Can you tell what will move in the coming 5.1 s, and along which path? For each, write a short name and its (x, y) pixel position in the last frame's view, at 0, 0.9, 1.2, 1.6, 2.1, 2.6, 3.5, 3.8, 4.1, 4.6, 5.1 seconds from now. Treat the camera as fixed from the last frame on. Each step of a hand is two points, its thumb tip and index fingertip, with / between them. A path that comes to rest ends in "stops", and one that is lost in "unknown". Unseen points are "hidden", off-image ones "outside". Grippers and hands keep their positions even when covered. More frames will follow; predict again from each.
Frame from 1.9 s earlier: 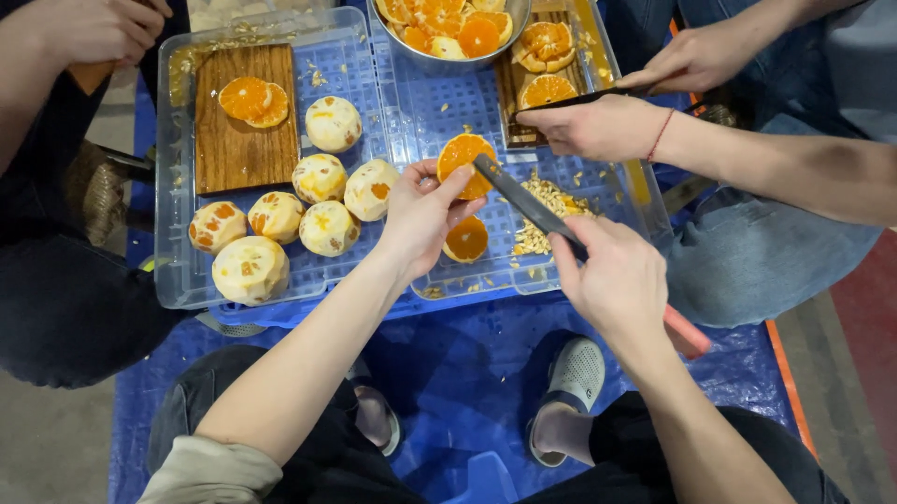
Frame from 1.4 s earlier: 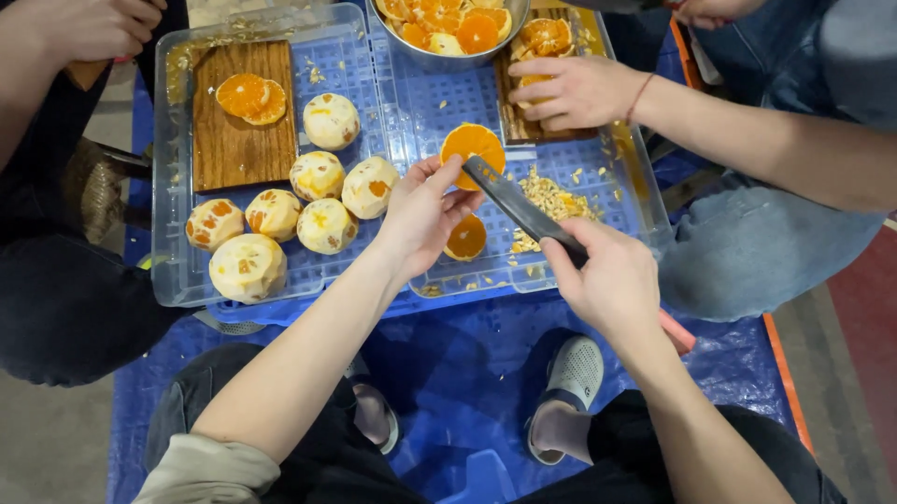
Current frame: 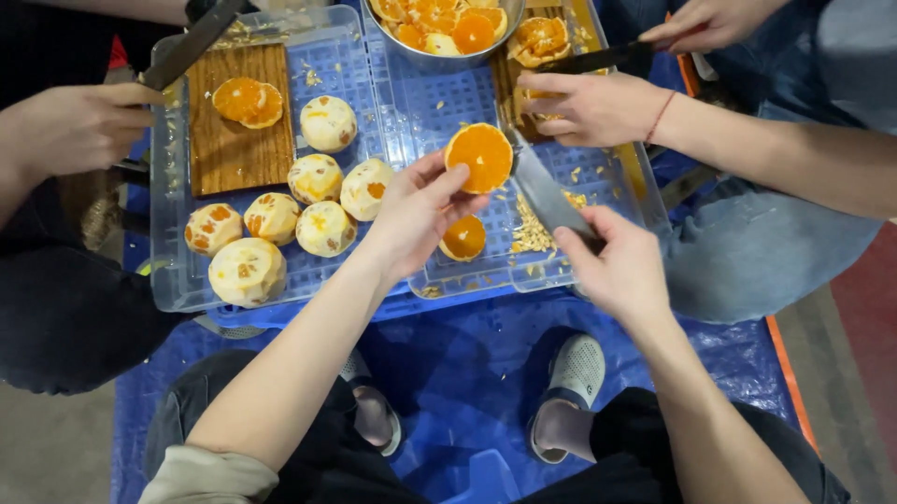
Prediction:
large round orange slice: (478, 158) (469, 164) (470, 168) (475, 171) (476, 172) (473, 166) (473, 175) (477, 172) stops
left hand: (466, 163)/(469, 152) (460, 158)/(460, 135) (472, 163)/(468, 151) (469, 160)/(478, 153) (463, 162)/(476, 154) (466, 164)/(471, 155) (472, 167)/(476, 160) (473, 180)/(463, 157) (468, 173)/(474, 162) (465, 174)/(475, 164) (474, 176)/(474, 165)
right hand: (557, 233)/(565, 223) (563, 234)/(569, 212) (566, 229)/(571, 207) (568, 231)/(570, 208) (566, 232)/(570, 206) (571, 228)/(571, 194) (557, 251)/(566, 209) (578, 234)/(586, 195) (573, 244)/(582, 204) (572, 243)/(584, 204) (567, 241)/(576, 204)

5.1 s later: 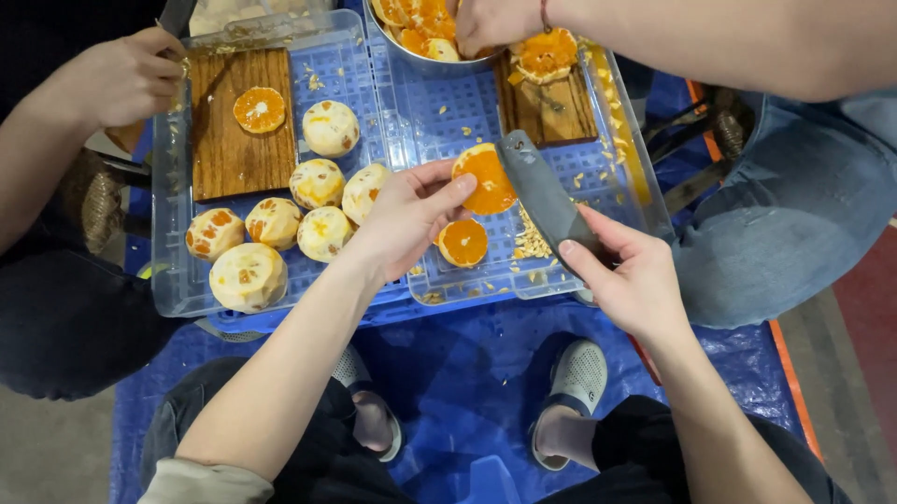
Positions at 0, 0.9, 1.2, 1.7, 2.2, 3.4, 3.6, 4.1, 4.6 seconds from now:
knife with red handle: (577, 238) (574, 239) (572, 241) (572, 242) (578, 255) (578, 239) (572, 239) (534, 178) (526, 185)
large round orange slice: (485, 179) (482, 190) (481, 183) (485, 184) (469, 164) (483, 181) (484, 179) (473, 176) (463, 181)
left hand: (476, 179)/(477, 168) (476, 192)/(469, 155) (476, 184)/(474, 148) (481, 191)/(480, 152) (467, 183)/(462, 155) (470, 184)/(464, 159) (465, 182)/(471, 160) (449, 180)/(453, 157) (437, 187)/(444, 164)
right hand: (570, 246)/(579, 208) (567, 246)/(577, 206) (566, 249)/(577, 208) (567, 250)/(580, 208) (569, 259)/(571, 234) (586, 194)/(610, 153) (648, 99)/(647, 59) (535, 202)/(512, 254) (525, 206)/(489, 263)

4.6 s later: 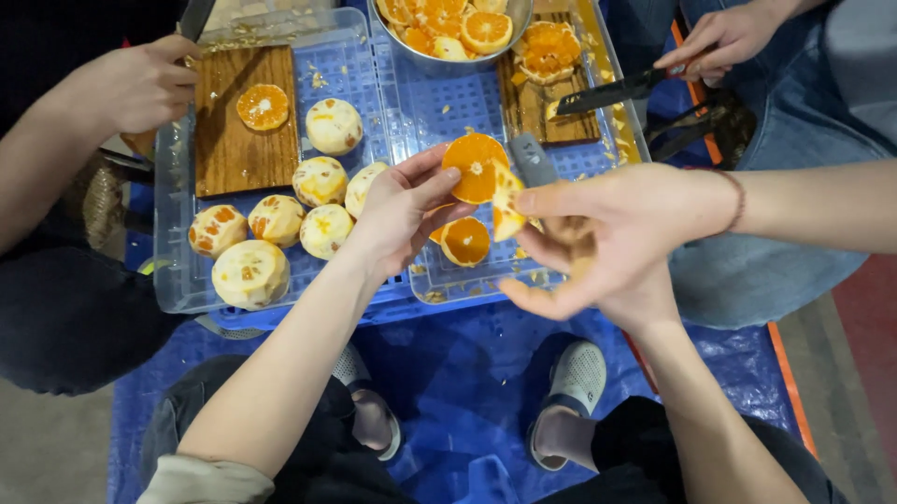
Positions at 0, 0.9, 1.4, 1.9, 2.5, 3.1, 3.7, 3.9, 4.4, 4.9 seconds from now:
knife with red handle: (540, 171) (535, 170) (526, 183) (568, 233) (568, 238) (570, 244) (580, 243) (583, 236) (570, 244) (566, 245)
large round orange slice: (475, 168) (483, 10) stops
half-moon orange piece: (506, 202) (506, 202) (508, 216) (471, 140) (479, 159) (504, 219) hidden hidden hidden hidden
left hand: (450, 174)/(455, 152) (470, 174)/(474, 146) (498, 209)/(509, 202) (449, 154)/(459, 155) (448, 163)/(461, 173) (480, 203)/(499, 218) (618, 472)/(594, 481) (554, 270)/(580, 246) (494, 241)/(500, 221) (480, 239)/(483, 222)
right hand: (539, 191)/(501, 250) (533, 183)/(522, 241) (559, 237)/(555, 235) (554, 246)/(568, 213) (554, 250)/(565, 216) (562, 255)/(571, 223) (583, 258)/(589, 226) (583, 260)/(586, 227) (564, 258)/(572, 225) (561, 257)/(566, 222)

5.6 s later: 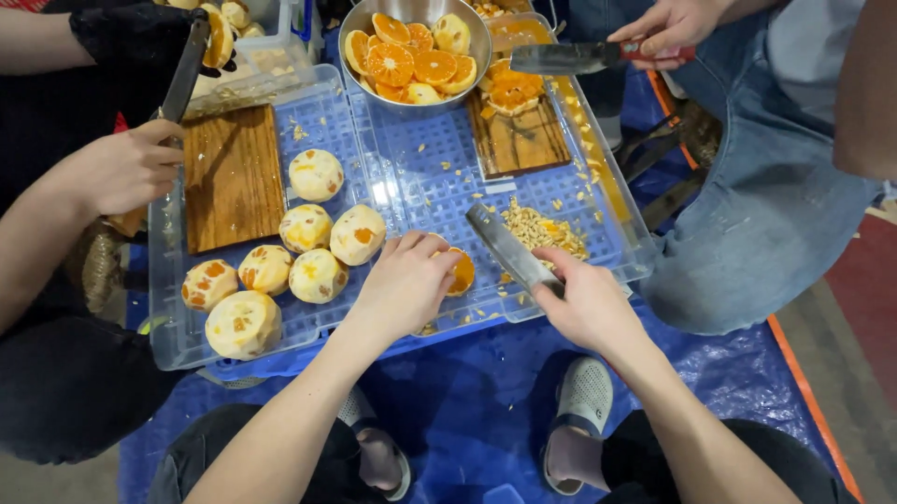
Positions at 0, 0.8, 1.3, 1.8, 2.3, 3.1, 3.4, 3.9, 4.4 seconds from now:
knife with red handle: (540, 279) (536, 275) (537, 273) (536, 274) (541, 267) (542, 256) (543, 255) (550, 266) (544, 265)
round orange slice: (455, 273) (455, 273) (455, 273) (455, 273) (447, 270) (451, 214) (451, 209) (443, 204) (441, 208)
left hand: (451, 277)/(453, 262) (419, 274)/(441, 244) (438, 280)/(443, 245) (438, 292)/(458, 243) (436, 285)/(448, 255) (457, 234)/(438, 192) (452, 222)/(443, 200) (447, 214)/(429, 193) (449, 216)/(431, 191)
right hand: (535, 288)/(535, 254) (534, 288)/(535, 253) (531, 286)/(533, 253) (533, 286)/(534, 252) (530, 279)/(536, 245) (536, 265)/(539, 249) (534, 267)/(541, 250) (529, 269)/(543, 252) (535, 274)/(542, 257)

